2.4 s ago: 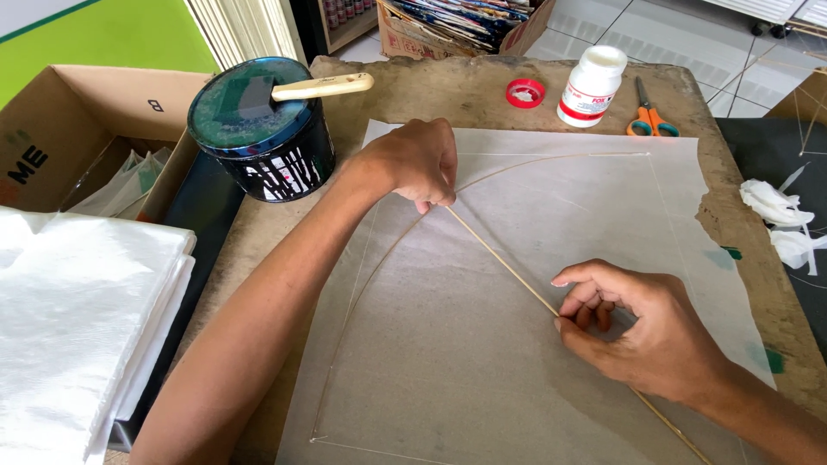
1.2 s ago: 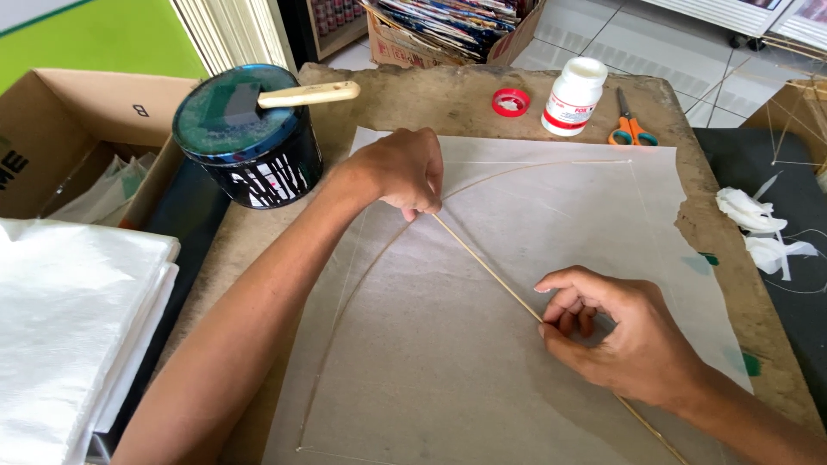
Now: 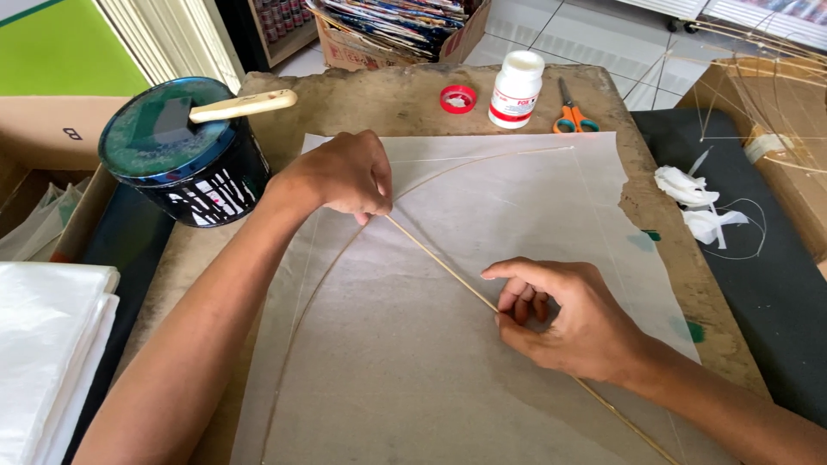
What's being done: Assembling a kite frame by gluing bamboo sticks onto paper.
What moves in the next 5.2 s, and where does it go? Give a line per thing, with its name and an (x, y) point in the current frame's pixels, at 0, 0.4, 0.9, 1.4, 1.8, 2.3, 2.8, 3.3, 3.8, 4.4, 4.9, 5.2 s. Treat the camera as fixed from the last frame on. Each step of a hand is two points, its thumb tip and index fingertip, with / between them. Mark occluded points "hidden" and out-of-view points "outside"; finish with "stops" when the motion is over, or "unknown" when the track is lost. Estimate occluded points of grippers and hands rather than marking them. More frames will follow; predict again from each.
left hand: (377, 211)/(381, 217) (382, 213)/(391, 207) (377, 212)/(392, 209) (383, 213)/(391, 209) (382, 214)/(391, 207) (381, 214)/(391, 209) (382, 214)/(393, 207) (383, 214)/(394, 207) (392, 215)/(399, 202) (396, 219)/(397, 203) (394, 218)/(397, 202) (394, 217)/(388, 215)
right hand: (503, 320)/(480, 285) (508, 323)/(483, 282) (508, 324)/(484, 285) (509, 325)/(485, 286) (509, 323)/(486, 285) (510, 322)/(484, 284) (523, 330)/(485, 279) (539, 339)/(486, 279) (540, 342)/(487, 282) (541, 341)/(488, 287) (542, 340)/(486, 287) (532, 332)/(478, 291)

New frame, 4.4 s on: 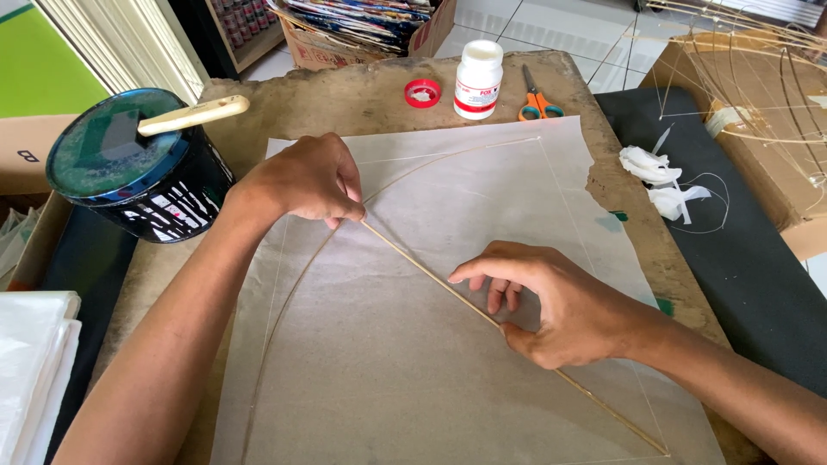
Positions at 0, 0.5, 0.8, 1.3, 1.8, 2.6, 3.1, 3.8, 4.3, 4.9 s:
bamboo kite frame: (442, 283) (442, 280) (442, 283) (442, 283) (442, 285) (437, 285) (435, 288) (434, 286) (414, 280) (414, 278)
left hand: (361, 220)/(362, 204) (359, 220)/(362, 203) (358, 219)/(351, 218) (359, 219)/(350, 217) (360, 220)/(349, 217) (356, 222)/(346, 221) (355, 223)/(355, 209) (353, 220)/(353, 205) (350, 213)/(348, 218) (350, 211)/(349, 218)
right hand: (510, 332)/(454, 282) (510, 331)/(452, 283) (500, 324)/(443, 287) (507, 323)/(444, 289) (509, 322)/(443, 294) (439, 305)/(403, 277) (416, 276)/(390, 256) (404, 280)/(380, 249) (374, 302)/(350, 254) (367, 315)/(343, 257)

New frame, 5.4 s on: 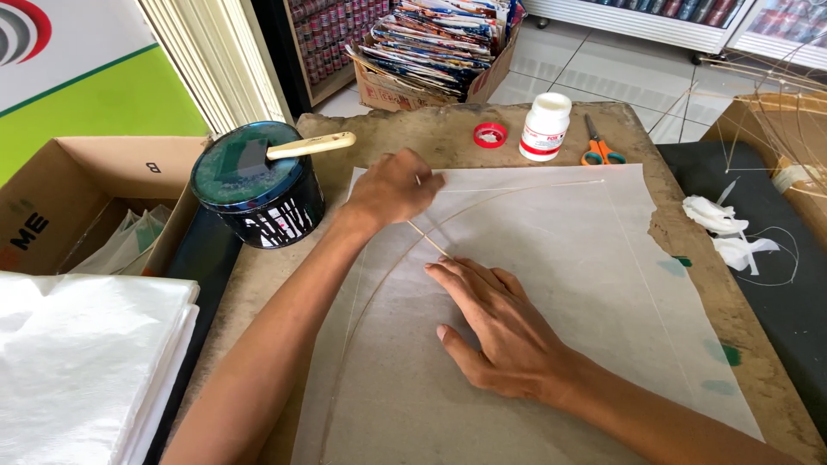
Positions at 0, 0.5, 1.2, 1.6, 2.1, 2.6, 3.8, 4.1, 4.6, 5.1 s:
left hand: (445, 176)/(429, 208) (423, 169)/(400, 204) (419, 178)/(399, 177) (419, 178)/(398, 180) (407, 182)/(392, 187) (384, 184)/(388, 168) (401, 178)/(391, 201) (403, 179)/(393, 201) (410, 183)/(399, 207) (410, 187)/(392, 190)
right hand: (446, 331)/(426, 271) (445, 336)/(425, 275) (442, 336)/(426, 278) (443, 338)/(426, 276) (443, 340)/(427, 276) (443, 341)/(429, 276) (441, 342)/(427, 276) (441, 342)/(426, 277) (439, 344)/(424, 279) (457, 313)/(439, 272)

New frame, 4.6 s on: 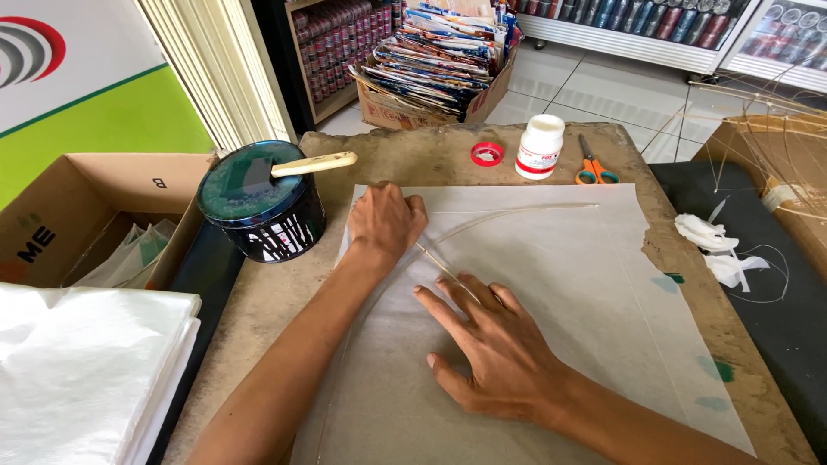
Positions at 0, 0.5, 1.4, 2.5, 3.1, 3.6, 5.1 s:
left hand: (408, 199)/(397, 223) (408, 203)/(390, 205) (406, 201)/(394, 215) (372, 199)/(390, 189) (358, 200)/(379, 196) (361, 198)/(384, 179) (356, 190)/(368, 162)
right hand: (433, 357)/(419, 293) (451, 326)/(434, 286) (477, 294)/(467, 256) (479, 296)/(464, 258) stops

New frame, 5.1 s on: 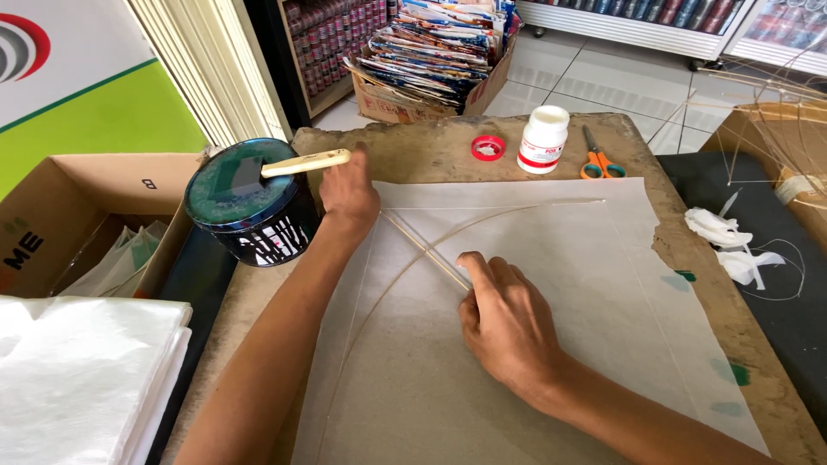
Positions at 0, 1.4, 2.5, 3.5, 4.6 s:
left hand: (350, 189)/(361, 159) (349, 194)/(362, 162) (352, 196)/(370, 164) (402, 228)/(392, 207) (396, 221)/(398, 205)
right hand: (483, 300)/(465, 267) (485, 303)/(461, 274) (478, 304)/(455, 277) (474, 306)/(450, 271) (468, 303)/(442, 260)

